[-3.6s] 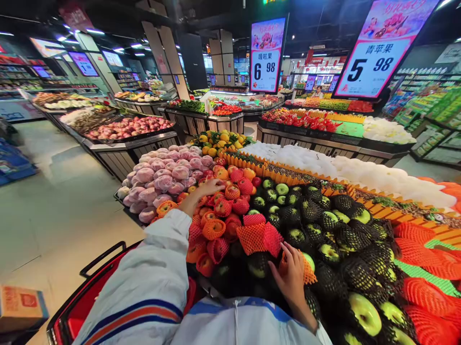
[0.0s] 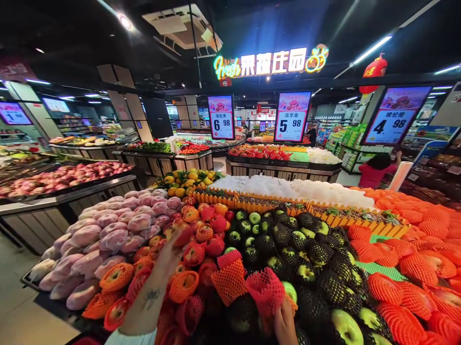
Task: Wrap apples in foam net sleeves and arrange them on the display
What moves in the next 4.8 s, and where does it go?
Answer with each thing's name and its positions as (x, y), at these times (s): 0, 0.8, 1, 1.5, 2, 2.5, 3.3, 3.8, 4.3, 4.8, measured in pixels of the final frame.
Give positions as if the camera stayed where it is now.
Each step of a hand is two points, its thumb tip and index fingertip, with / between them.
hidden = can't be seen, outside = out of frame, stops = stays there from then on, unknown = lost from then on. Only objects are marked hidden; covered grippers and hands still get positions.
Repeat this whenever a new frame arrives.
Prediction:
red apple: (182, 235) (255, 284) (257, 284) (256, 288) (259, 293) (262, 294) (262, 293) (257, 292) (265, 297) (263, 296)
pink foam net sleeve: (265, 289) (269, 301) (271, 298) (268, 298) (268, 295) (269, 296) (267, 294) (263, 293) (270, 300) (268, 296)
left hand: (183, 233)/(182, 232) (260, 281)/(257, 274) (260, 280)/(257, 283) (260, 282)/(256, 288) (266, 315)/(259, 281) (270, 323)/(262, 279) (268, 317)/(262, 279) (262, 313)/(256, 276) (274, 333)/(260, 268) (273, 322)/(264, 277)
right hand: (274, 300)/(267, 298) (259, 307)/(265, 290) (263, 303)/(268, 288) (260, 306)/(264, 289) (260, 308)/(263, 292) (262, 309)/(269, 285) (263, 310)/(271, 287) (258, 330)/(278, 277) (263, 317)/(270, 284) (267, 308)/(270, 283)

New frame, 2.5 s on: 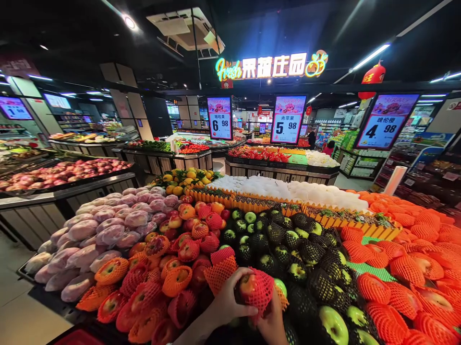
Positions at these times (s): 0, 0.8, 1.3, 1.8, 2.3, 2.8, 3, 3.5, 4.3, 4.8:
red apple: (252, 289) (253, 288) (248, 286) (255, 292) (254, 291) (188, 238) (162, 226) (172, 226) hidden hidden
pink foam net sleeve: (259, 291) (258, 289) (253, 288) (260, 295) (258, 291) (192, 236) (165, 224) (175, 225) hidden hidden
left hand: (258, 316)/(254, 274) (257, 310)/(253, 275) (251, 306)/(247, 272) (261, 325)/(252, 264) (261, 315)/(256, 273) (196, 241)/(182, 231) (174, 230)/(154, 223) (183, 232)/(172, 222) (193, 220)/(188, 217) unknown
right hand: (252, 304)/(260, 281) (254, 305)/(262, 283) (246, 322)/(268, 273) (253, 311)/(261, 280) (257, 303)/(261, 279) (249, 296)/(261, 275) (249, 296)/(260, 275) (250, 296)/(261, 274) stops

